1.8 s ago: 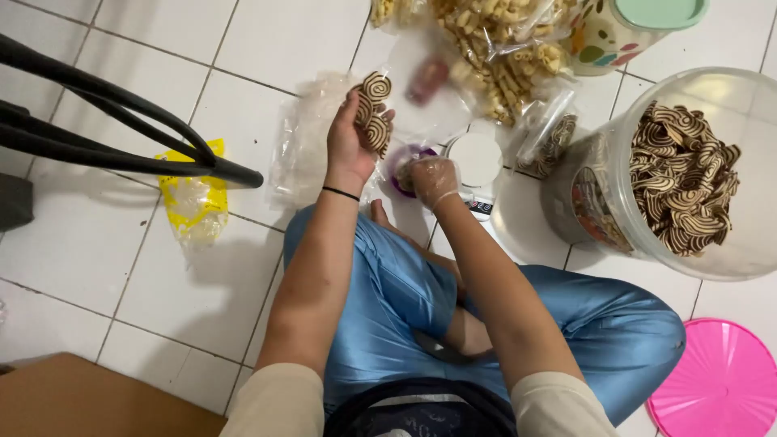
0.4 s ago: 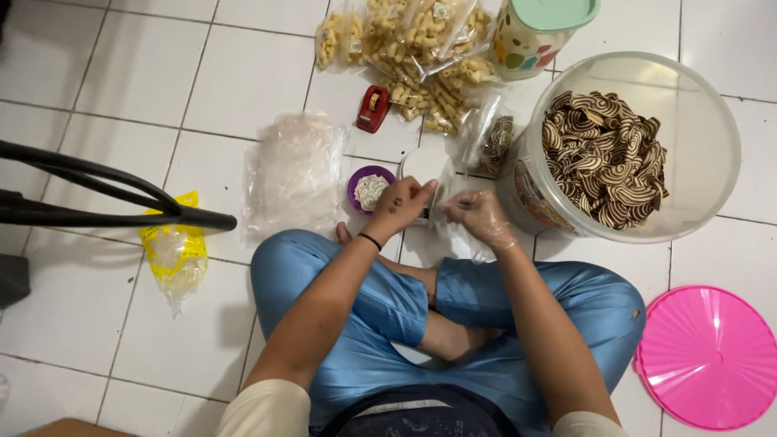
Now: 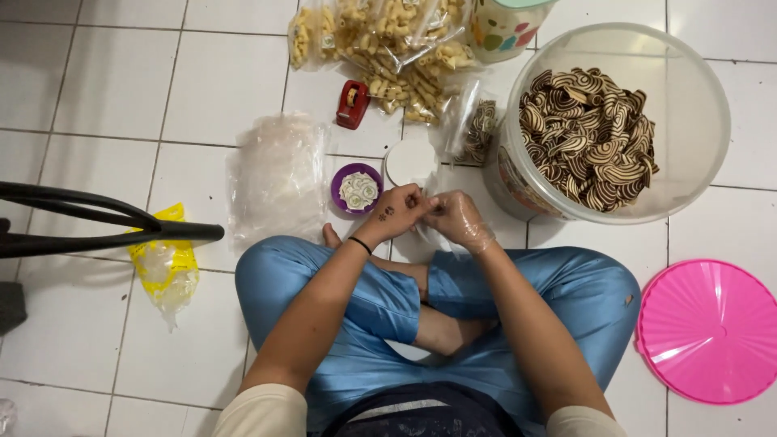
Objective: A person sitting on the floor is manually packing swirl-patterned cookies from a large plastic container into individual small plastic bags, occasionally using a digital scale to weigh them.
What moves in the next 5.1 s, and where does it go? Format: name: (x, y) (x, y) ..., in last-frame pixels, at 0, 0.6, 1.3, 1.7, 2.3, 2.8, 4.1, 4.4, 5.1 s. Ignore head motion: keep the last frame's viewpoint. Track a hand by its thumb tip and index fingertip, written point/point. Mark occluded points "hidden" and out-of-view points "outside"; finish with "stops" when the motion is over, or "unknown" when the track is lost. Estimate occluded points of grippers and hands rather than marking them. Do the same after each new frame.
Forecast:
small clear bag of swirl cookies: (431, 221) (433, 203) (429, 210) (429, 218) (414, 198) (414, 201) (426, 201) (433, 202) (429, 211)
left hand: (432, 203)/(420, 210) (411, 180)/(414, 199) (419, 186)/(416, 206) (424, 186)/(425, 200) (410, 169)/(411, 182) (407, 164)/(404, 179) (405, 186)/(423, 180) (403, 173)/(417, 178) (404, 172)/(414, 187)
right hand: (421, 219)/(426, 216) (461, 186)/(464, 189) (442, 198)/(446, 194) (432, 203)/(432, 204) (443, 206)/(452, 207) (427, 207)/(431, 207) (444, 199)/(466, 163) (446, 195)/(452, 192) (454, 189)/(457, 188)

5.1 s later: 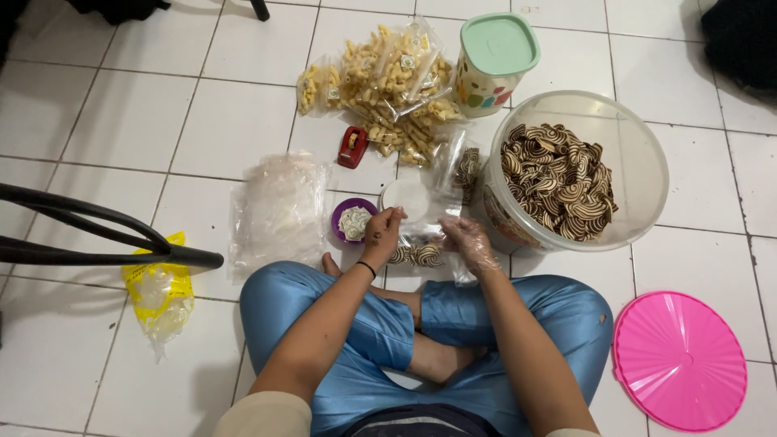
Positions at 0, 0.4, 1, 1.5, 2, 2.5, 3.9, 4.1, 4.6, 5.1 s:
left hand: (397, 206)/(405, 220) (404, 216)/(408, 230) (408, 228)/(413, 231) (407, 228)/(413, 224) (406, 223)/(415, 218) (401, 220)/(407, 218) (400, 222)/(413, 217) (399, 223)/(411, 217) (405, 222)/(410, 216) (400, 227)/(409, 218)

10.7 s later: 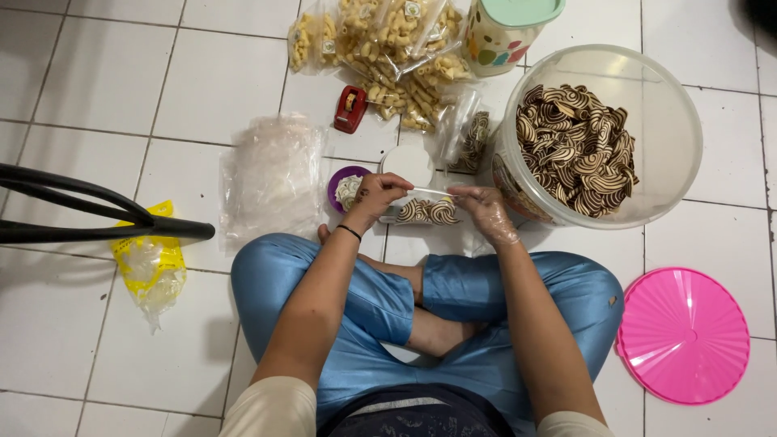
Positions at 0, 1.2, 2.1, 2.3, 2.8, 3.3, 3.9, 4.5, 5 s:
small clear bag of swirl cookies: (426, 208) (426, 215) (414, 202) (416, 200) (423, 200) (424, 205) (402, 202) stops
left hand: (407, 194)/(412, 186) (423, 201)/(423, 200) (395, 184)/(396, 180) (411, 180)/(411, 179) (413, 178)/(414, 182) (410, 183)/(412, 186) (360, 141)/(354, 139) (349, 119)/(351, 127) (338, 143)/(343, 149)
right hand: (453, 198)/(449, 188) (434, 207)/(434, 199) (428, 189)/(430, 186) (427, 190)/(430, 185) (442, 180)/(442, 179) (440, 185)/(441, 186) (419, 191)/(418, 190) (414, 196)/(413, 196) (415, 197)/(413, 198)

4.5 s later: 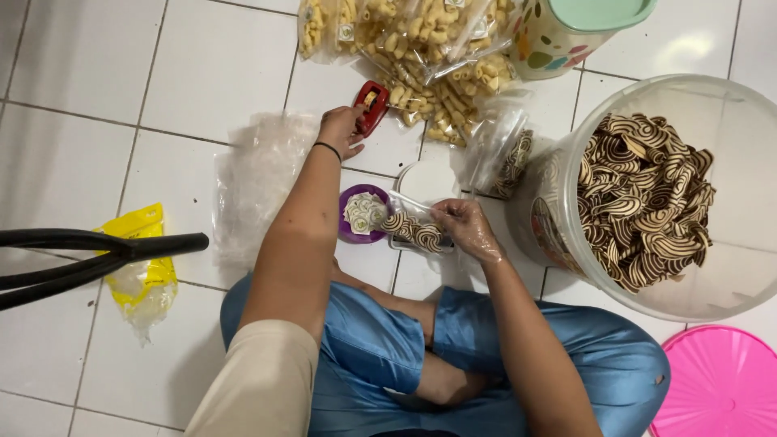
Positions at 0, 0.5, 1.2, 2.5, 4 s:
small clear bag of swirl cookies: (413, 226) (413, 226) (419, 211) (433, 218) (433, 221)
left hand: (360, 107)/(362, 116) (346, 133)/(351, 139) (375, 138)/(380, 136) (429, 203)/(429, 211) (425, 213)/(428, 216)
right hand: (430, 215)/(429, 214) (432, 217)/(429, 217) (438, 204)/(436, 201) (441, 214)/(437, 205) (445, 223)/(444, 212)

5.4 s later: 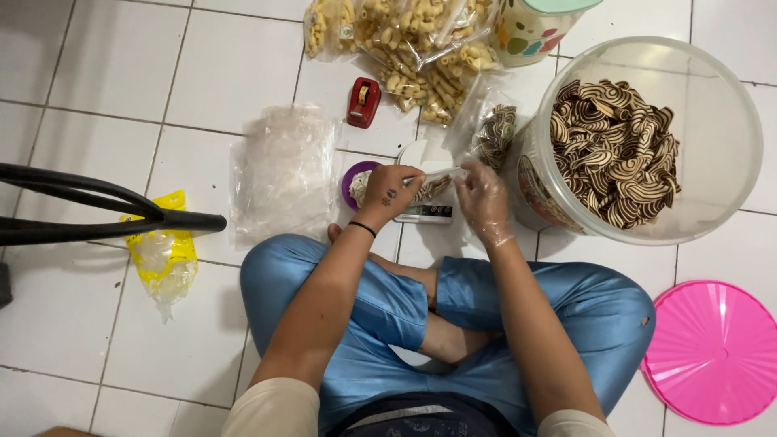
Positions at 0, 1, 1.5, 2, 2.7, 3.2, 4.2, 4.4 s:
small clear bag of swirl cookies: (433, 186) (443, 203) (504, 129) stops
small clear bag of swirl cookies: (490, 130) (480, 138) (450, 215) (444, 191) (448, 199) stops
left hand: (420, 177)/(425, 177) (421, 185)/(418, 176) (435, 170)/(440, 157) (433, 164)/(437, 168) (437, 188)/(451, 174) (427, 170)/(441, 171) (431, 181)/(433, 170) (425, 184)/(435, 160)
right hand: (457, 181)/(462, 168) (498, 141)/(492, 118) (475, 184)/(465, 184) (489, 173)/(496, 161) (434, 189)/(445, 178) (479, 182)/(481, 174) (475, 194)/(482, 175) (480, 189)/(487, 171)

